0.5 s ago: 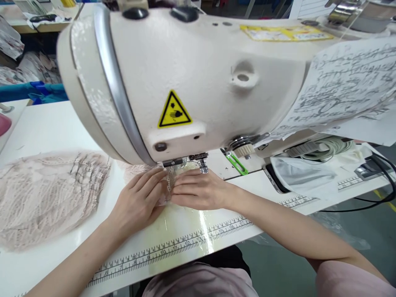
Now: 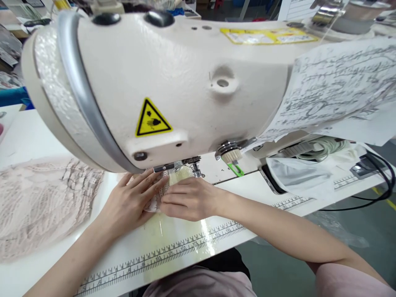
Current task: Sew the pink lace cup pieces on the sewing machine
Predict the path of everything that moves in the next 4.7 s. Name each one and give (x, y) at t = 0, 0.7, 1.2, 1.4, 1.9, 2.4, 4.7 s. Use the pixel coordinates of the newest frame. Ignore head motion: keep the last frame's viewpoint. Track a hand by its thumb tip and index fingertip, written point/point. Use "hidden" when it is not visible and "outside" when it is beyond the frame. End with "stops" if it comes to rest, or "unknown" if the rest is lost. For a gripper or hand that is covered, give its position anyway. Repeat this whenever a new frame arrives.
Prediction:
pink lace cup piece: (155, 190) (155, 189) (158, 185) (159, 182) (157, 182) (150, 176) (143, 175)
left hand: (159, 201)/(168, 178) (158, 197)/(167, 174) (161, 195)/(169, 173) (160, 194)/(168, 174) (161, 192)/(169, 172) (155, 190)/(163, 181) (156, 183)/(157, 171)
right hand: (164, 205)/(165, 205) (164, 202)/(165, 202) (173, 186)/(173, 191) (174, 181)/(175, 187) (177, 173)/(173, 179) (171, 181)/(170, 185) (167, 180)/(164, 171)

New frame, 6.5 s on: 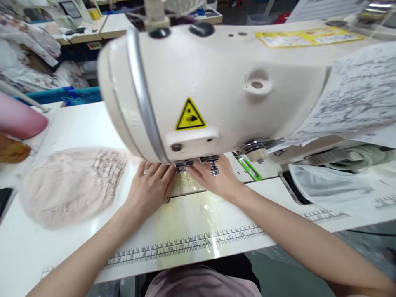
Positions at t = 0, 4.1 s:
pink lace cup piece: (141, 163) (149, 168)
pink lace cup piece: (73, 186) (174, 203)
left hand: (174, 176)/(175, 162) (184, 183)/(184, 168)

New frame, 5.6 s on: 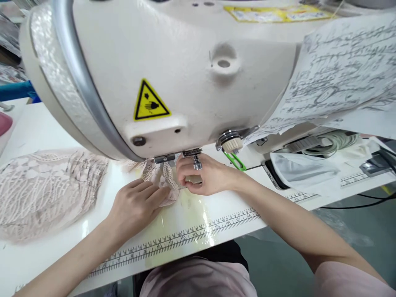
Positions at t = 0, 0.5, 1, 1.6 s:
left hand: (167, 195)/(169, 191) (164, 193)/(166, 190) (166, 193)/(167, 185) (167, 189)/(171, 179)
right hand: (187, 180)/(183, 185) (174, 190)/(172, 190) (177, 182)/(172, 185) (178, 176)/(171, 179)

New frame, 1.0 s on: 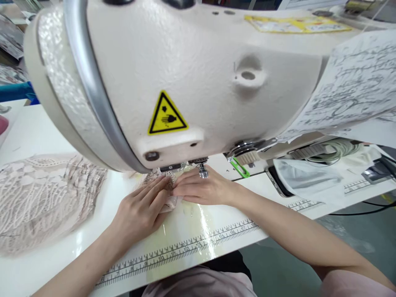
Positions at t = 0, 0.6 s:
left hand: (169, 201)/(170, 193) (170, 196)/(174, 185)

